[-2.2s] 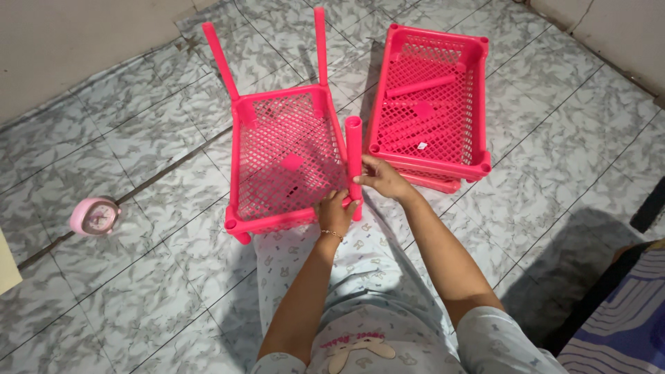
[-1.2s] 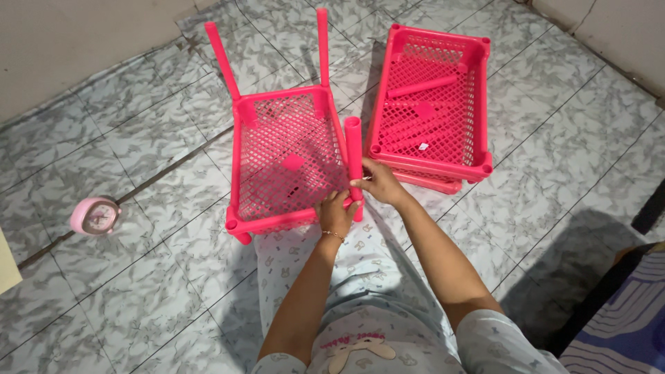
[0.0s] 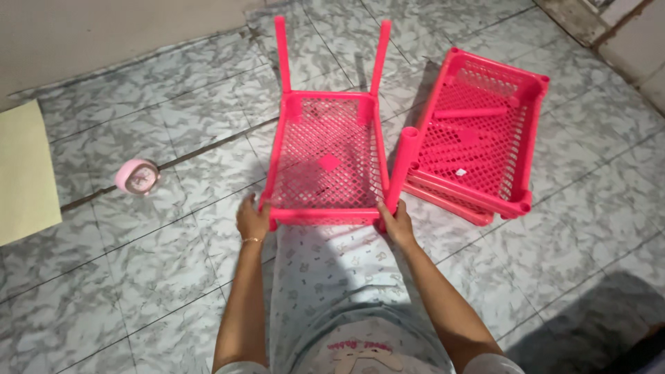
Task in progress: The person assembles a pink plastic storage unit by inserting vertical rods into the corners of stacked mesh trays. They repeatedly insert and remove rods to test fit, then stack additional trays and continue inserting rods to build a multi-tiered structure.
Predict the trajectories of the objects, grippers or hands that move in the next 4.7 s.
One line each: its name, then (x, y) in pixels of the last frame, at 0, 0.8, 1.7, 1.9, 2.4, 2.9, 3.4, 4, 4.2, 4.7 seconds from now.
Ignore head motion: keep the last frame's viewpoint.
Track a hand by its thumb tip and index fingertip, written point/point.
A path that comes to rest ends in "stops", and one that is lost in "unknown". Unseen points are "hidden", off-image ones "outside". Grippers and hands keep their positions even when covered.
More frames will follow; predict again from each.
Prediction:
pink mesh tray with legs: (327, 161) (317, 156) (305, 166) (305, 167) (312, 161) stops
pink plastic rod: (401, 169) (408, 108) (390, 168) (392, 173) (394, 148) (401, 127) (407, 119) stops
pink plastic rod: (470, 112) (470, 112) (476, 109) (477, 110) (476, 128) (467, 123) (298, 172) (285, 183) (285, 189) (282, 192)
left hand: (267, 201)/(253, 193) (310, 230)/(302, 222) (303, 241)/(294, 233) (302, 242)/(293, 233) (305, 237)/(296, 226) (302, 234)/(281, 220) (305, 225)/(297, 210) (304, 223)/(294, 213) stops
right hand: (381, 204)/(387, 201) (396, 149)/(397, 145) (441, 126)/(453, 116) (437, 124)/(447, 118) (457, 146)/(467, 144) (433, 167)/(436, 157) (306, 211)/(304, 191) (297, 216)/(293, 195) stops

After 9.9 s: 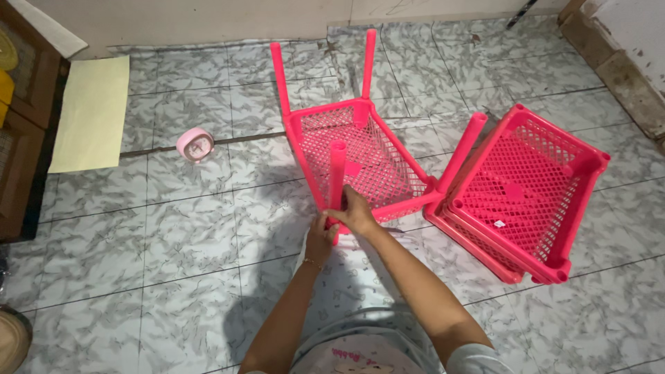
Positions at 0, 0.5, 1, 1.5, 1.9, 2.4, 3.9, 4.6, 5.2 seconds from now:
pink mesh tray with legs: (355, 163) (355, 164) (356, 166) (355, 168) (352, 168) (356, 153) (360, 151) stops
pink plastic rod: (461, 153) (460, 152) (461, 152) (460, 156) (457, 152) (463, 175) (417, 182) stops
pink plastic rod: (337, 181) (335, 183) (332, 184) (334, 184) (325, 188) (324, 182) (309, 162) stops
pink mesh tray with white sticker: (523, 191) (523, 191) (523, 191) (523, 191) (523, 191) (523, 191) (523, 191) (518, 191) (555, 148)
left hand: (338, 226)/(328, 213) (338, 227)/(330, 218) (335, 229)/(329, 215) (336, 228)/(330, 217) (341, 228)/(327, 220) (329, 208)/(320, 200) (386, 222)/(381, 215) (456, 213)/(455, 202) (470, 185)/(471, 167)
right hand: (328, 213)/(339, 198) (326, 217)/(336, 200) (329, 219)/(332, 203) (340, 214)/(344, 197) (438, 183)/(452, 176) (425, 195)/(426, 193) (449, 220)/(448, 211) (558, 253)/(565, 254) (593, 228)/(598, 223)

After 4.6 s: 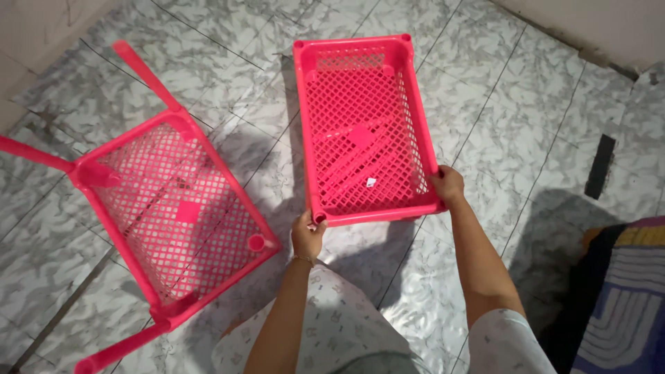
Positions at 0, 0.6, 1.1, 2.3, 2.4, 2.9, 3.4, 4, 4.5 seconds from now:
pink mesh tray with white sticker: (364, 132) (359, 84) (179, 98) (110, 183) (111, 182) (111, 185) (112, 192) (92, 224) (77, 231)
left hand: (326, 223)/(317, 211) (308, 215)/(295, 196) (108, 315)/(105, 291) (59, 353)/(57, 333) (64, 350)/(63, 332) (65, 352)/(64, 330) (80, 335)/(95, 320) (98, 347)/(90, 337) (105, 353)/(82, 342)
right hand: (428, 178)/(433, 172) (437, 158)/(438, 147) (320, 179)/(313, 161) (226, 188)/(218, 174) (228, 186)/(221, 171) (232, 184)/(224, 170) (225, 195)/(224, 171) outside/(63, 373) outside

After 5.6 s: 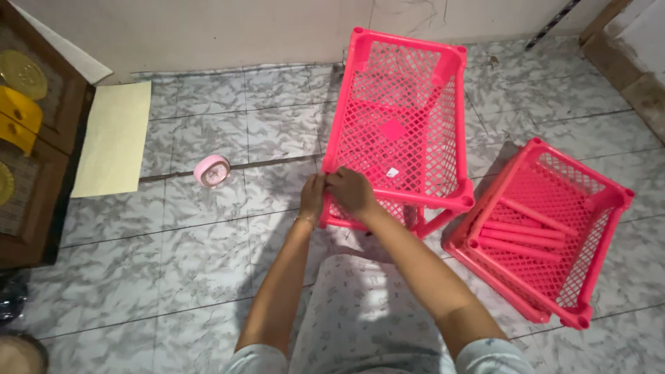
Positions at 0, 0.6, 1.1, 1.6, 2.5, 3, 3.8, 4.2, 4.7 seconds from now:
left hand: (321, 175)/(327, 179) (324, 173)/(330, 177) (322, 175)/(329, 177) (377, 179)/(366, 166) (460, 218)/(467, 202) (451, 226)/(457, 194) (309, 178)/(300, 171) (312, 177)/(321, 174) (311, 175)/(320, 174)
right hand: (328, 189)/(330, 183) (389, 201)/(390, 189) (387, 202)/(388, 186) (471, 206)/(478, 190) (438, 223)/(443, 213) (462, 209)/(445, 207) (423, 188)/(423, 182) (320, 176)/(335, 181) (319, 176)/(334, 182)

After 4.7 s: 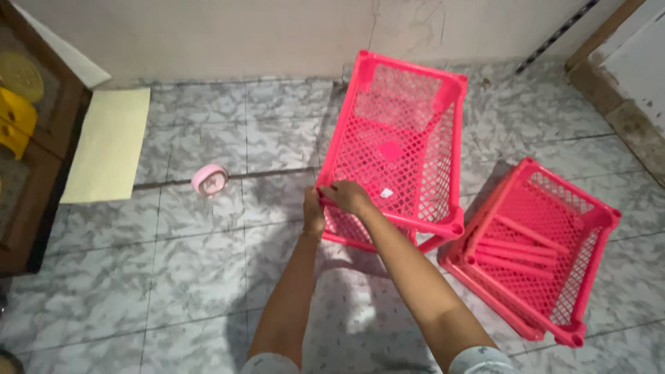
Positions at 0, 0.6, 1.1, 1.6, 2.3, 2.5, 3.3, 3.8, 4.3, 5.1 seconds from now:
pink mesh tray with legs: (374, 197) (370, 201) (371, 193) (373, 190) (374, 195) (373, 193) (387, 190) (397, 201) stops
pink plastic rod: (432, 242) (422, 241) (388, 248) hidden hidden hidden hidden hidden hidden hidden
pink mesh tray with white sticker: (394, 145) (388, 142) (399, 147) (389, 145) (386, 154) (381, 151) (400, 144) (421, 146) (418, 151) (416, 150)
left hand: (313, 188)/(322, 187) (336, 198)/(302, 202) (346, 186)/(317, 174) (328, 199)/(297, 195) (324, 216)/(300, 211) (304, 196)/(278, 195) (375, 204)/(352, 182) (362, 216)/(365, 217) (364, 215)/(369, 217) (361, 211)/(365, 210)
right hand: (321, 189)/(335, 195) (437, 181)/(449, 179) (416, 209)/(424, 199) (352, 204)/(361, 193) (505, 160)/(500, 163) (492, 173)/(487, 174) (400, 231)/(401, 233) (404, 224)/(409, 219) (376, 218)/(381, 217) (456, 194)/(462, 188)

